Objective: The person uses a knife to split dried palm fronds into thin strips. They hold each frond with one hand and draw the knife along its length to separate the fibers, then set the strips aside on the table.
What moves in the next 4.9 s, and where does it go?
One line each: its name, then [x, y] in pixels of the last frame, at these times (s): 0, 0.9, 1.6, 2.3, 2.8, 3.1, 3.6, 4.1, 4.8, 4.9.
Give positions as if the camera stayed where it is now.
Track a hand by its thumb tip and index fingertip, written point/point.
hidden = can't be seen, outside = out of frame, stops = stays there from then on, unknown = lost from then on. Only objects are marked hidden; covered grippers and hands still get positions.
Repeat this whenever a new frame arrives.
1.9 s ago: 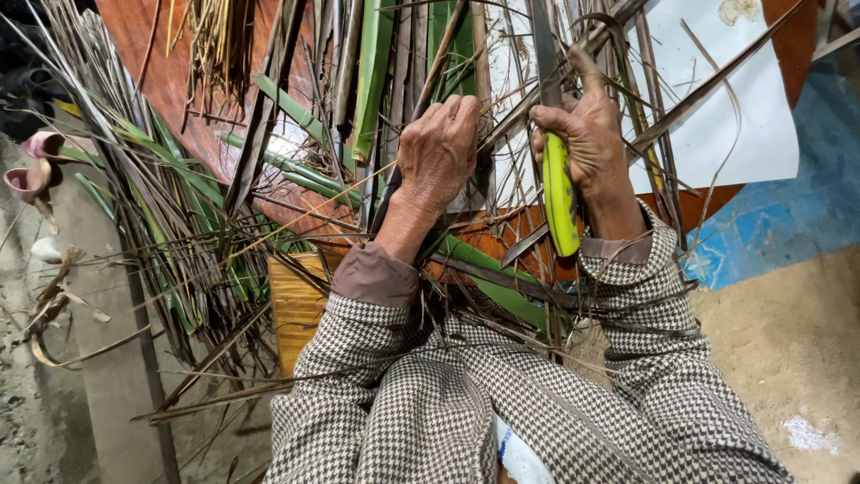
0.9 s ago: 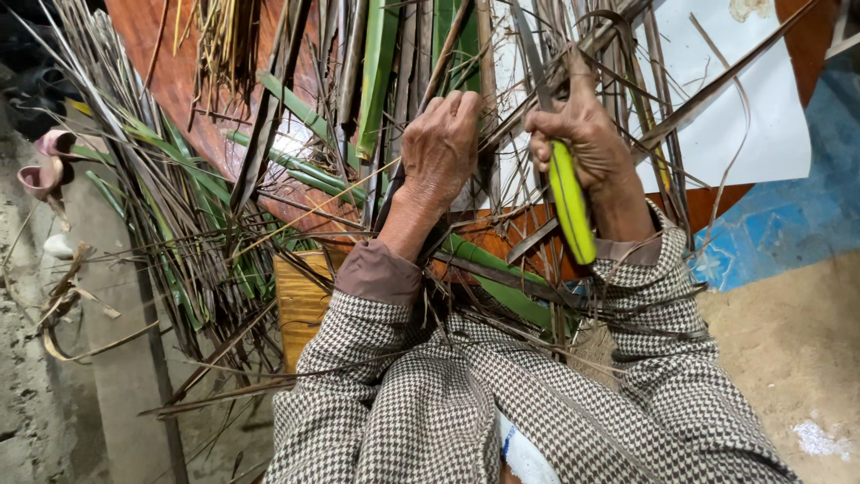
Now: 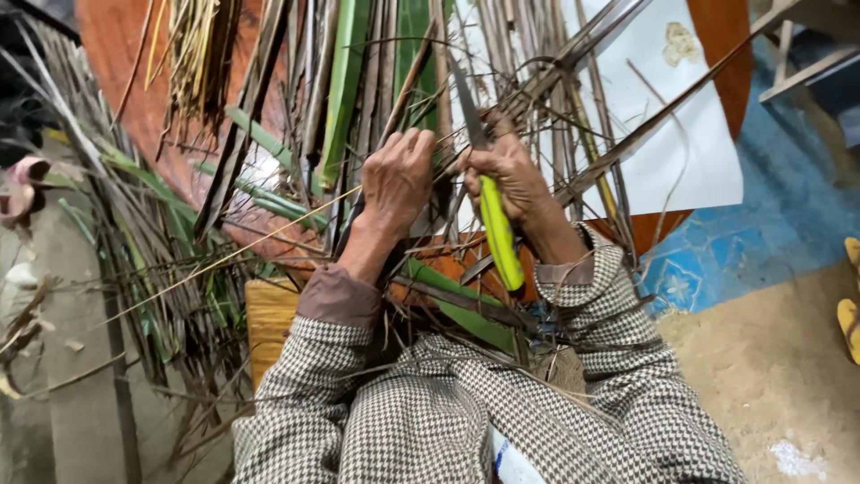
knife with yellow-green handle: [485, 172] [472, 177] [482, 172] [481, 169] [490, 142] [474, 142] [461, 134] [466, 145] [470, 159] [469, 159]
thin pale palm rib strip: [302, 218] [304, 227] [302, 221] [303, 220] [293, 241] [287, 248] [293, 243] stops
split dried brown palm leaf: [531, 91] [520, 106] [528, 97] [527, 91] [498, 76] [484, 75] [470, 68] [494, 81] [499, 95] [496, 98]
left hand: [426, 152]/[427, 153] [424, 157]/[429, 157] [425, 150]/[428, 156] [430, 144]/[430, 157] [416, 164]/[417, 165] [407, 167]/[407, 158] [408, 160]/[407, 154] [421, 171]/[416, 158] [415, 176]/[415, 166] [416, 174]/[415, 166]
right hand: [466, 155]/[475, 113] [464, 147]/[463, 129] [470, 146]/[464, 128] [469, 139]/[467, 132] [476, 117]/[476, 111] [461, 111]/[459, 103] [450, 98]/[445, 83] [453, 118]/[457, 95] [446, 140]/[464, 103] [442, 141]/[458, 106]

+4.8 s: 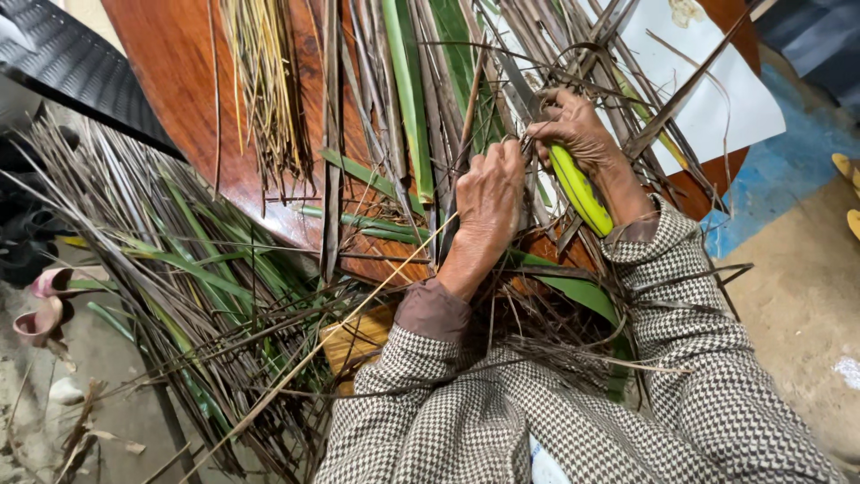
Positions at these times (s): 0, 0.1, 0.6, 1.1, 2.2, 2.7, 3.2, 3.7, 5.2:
thin pale palm rib strip: [403, 265] [402, 266] [401, 268] [399, 267] [397, 262] [398, 263] [390, 262] stops
left hand: [504, 170]/[506, 160] [505, 168]/[507, 159] [499, 171]/[506, 163] [502, 168]/[501, 158] [496, 163]/[495, 156] [488, 161]/[494, 159] [486, 165]/[492, 166] [484, 160]/[486, 163] [479, 159]/[486, 161]
right hand: [530, 128]/[533, 93] [527, 131]/[528, 97] [526, 127]/[533, 88] [526, 126]/[534, 88] [525, 129]/[531, 97] [532, 135]/[539, 99] [526, 134]/[539, 105] [527, 135]/[542, 101] [548, 139]/[546, 93]

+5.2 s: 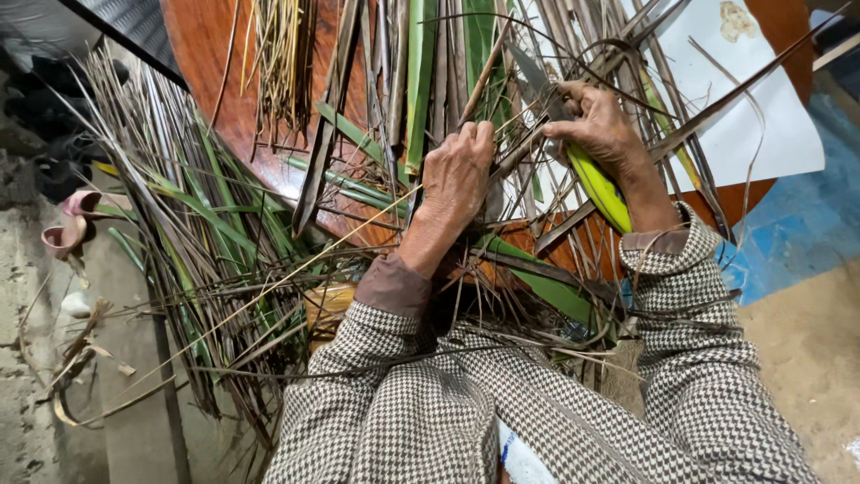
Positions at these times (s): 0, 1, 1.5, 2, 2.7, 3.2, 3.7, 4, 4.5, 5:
knife with yellow-green handle: [567, 141] [562, 143] [595, 120] [561, 151] [571, 136] [569, 140] [567, 145] [567, 146] [568, 147] [599, 140]
split dried brown palm leaf: [594, 74] [594, 72] [589, 72] [573, 88] stops
left hand: [475, 141]/[481, 143] [485, 151]/[487, 147] [471, 132]/[465, 133] [468, 127]/[462, 128] [487, 125]/[504, 98] unknown
right hand: [547, 131]/[556, 84] [539, 133]/[551, 80] [586, 98]/[549, 73] [540, 137]/[515, 89] [555, 114]/[543, 103] [552, 121]/[543, 104] [550, 129]/[543, 107] [551, 132]/[549, 108] [554, 128]/[545, 106] [582, 114]/[568, 96]

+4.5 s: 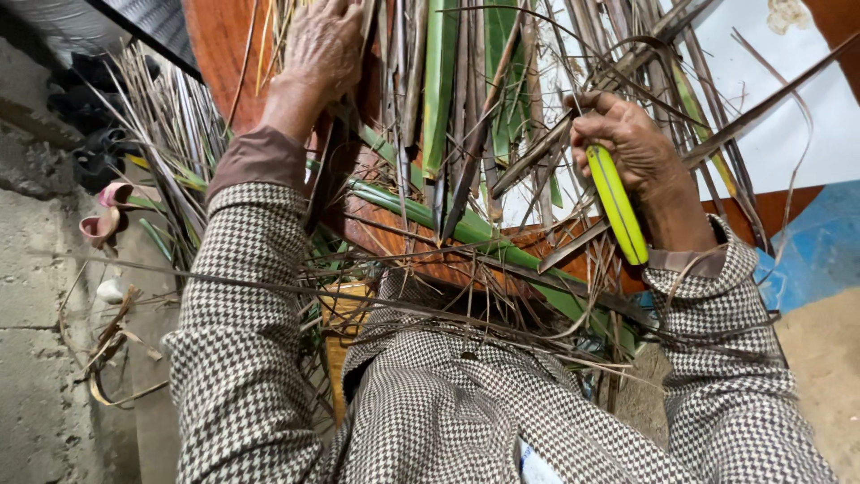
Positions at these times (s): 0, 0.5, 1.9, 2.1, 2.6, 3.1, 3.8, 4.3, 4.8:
knife with yellow-green handle: [593, 144] [626, 137] [595, 130] [660, 118] [685, 115] [623, 75] [643, 78] [616, 108] [684, 89]
split dried brown palm leaf: [605, 81] [603, 81] [538, 95] [538, 95] [538, 95] [538, 95] hidden hidden hidden
bunch of dried and green palm fronds: [469, 83] [469, 83] [525, 87] [516, 85] [516, 80] [513, 75] [521, 62] [537, 76] [578, 77]
left hand: [355, 41]/[361, 8] [345, 59]/[343, 41] [471, 78]/[452, 50] [468, 81]/[447, 50] [467, 86]/[445, 50] [469, 66]/[461, 49] [557, 184]/[554, 146] [581, 184]/[581, 139] [552, 174]/[546, 159]
right hand: [578, 124]/[569, 100] [608, 110]/[594, 90] [565, 110]/[574, 82] [636, 88]/[664, 56] [689, 92]/[688, 79] [590, 63]/[611, 37] [627, 40]/[616, 36] [601, 92]/[606, 67] [660, 68]/[669, 48]

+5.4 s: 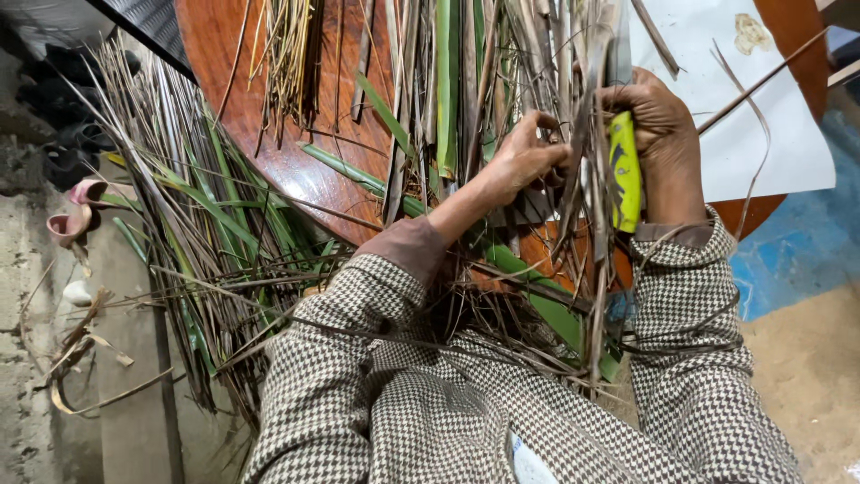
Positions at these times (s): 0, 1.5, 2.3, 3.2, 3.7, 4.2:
knife with yellow-green handle: [619, 113] [617, 113] [628, 112] [579, 145] [578, 123] [622, 113]
bunch of dried and green palm fronds: [558, 101] [554, 102] [565, 110] [531, 89] [553, 92] [561, 104]
left hand: [566, 149]/[559, 127] [545, 114]/[547, 128] [559, 143]/[567, 140] [486, 123]/[484, 99] [561, 136]/[553, 91] [458, 119]/[461, 96]
right hand: [594, 92]/[594, 78] [580, 97]/[577, 82] [614, 59]/[623, 56] [540, 118]/[543, 108] [548, 107]/[540, 89] [596, 74]/[603, 61]

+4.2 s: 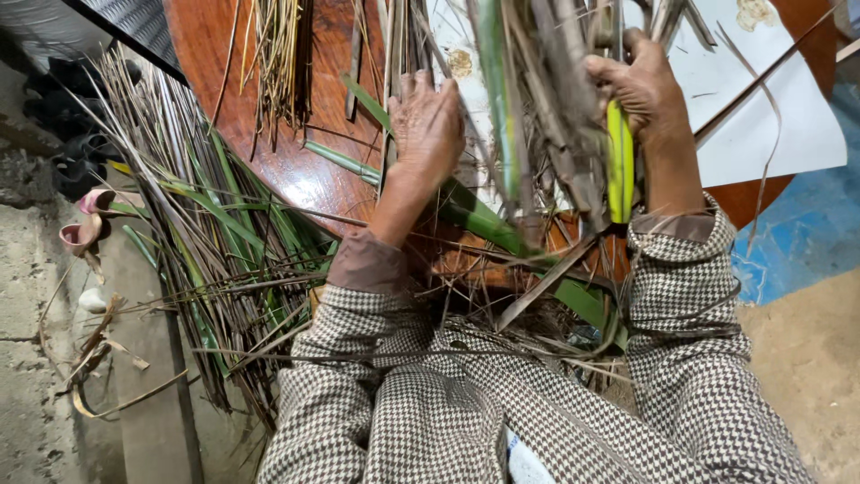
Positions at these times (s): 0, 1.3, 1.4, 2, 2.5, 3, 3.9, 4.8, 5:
knife with yellow-green handle: [617, 101] [605, 103] [605, 103] [555, 140] [573, 124] [601, 118] [615, 107] [573, 130] [580, 125]
bunch of dried and green palm fronds: [554, 94] [541, 90] [540, 90] [526, 79] [522, 87] [544, 85] [551, 83] [537, 82] [539, 81]
folded dried palm leaf: [422, 67] [428, 80] [430, 84] [496, 87] [470, 74] [456, 66] stops
left hand: [450, 116]/[453, 92] [423, 93]/[428, 56] [433, 95]/[435, 65] [485, 92]/[494, 94] [478, 101]/[470, 91] [452, 81]/[456, 82] [457, 89]/[451, 86] [455, 95]/[444, 72] [458, 95]/[449, 74]
right hand: [588, 62]/[595, 48] [572, 73]/[573, 68] [574, 73]/[579, 63] [524, 137]/[517, 129] [542, 96]/[530, 88] [569, 82]/[573, 70] [575, 98]/[588, 70] [542, 114]/[548, 99] [547, 110]/[554, 96]

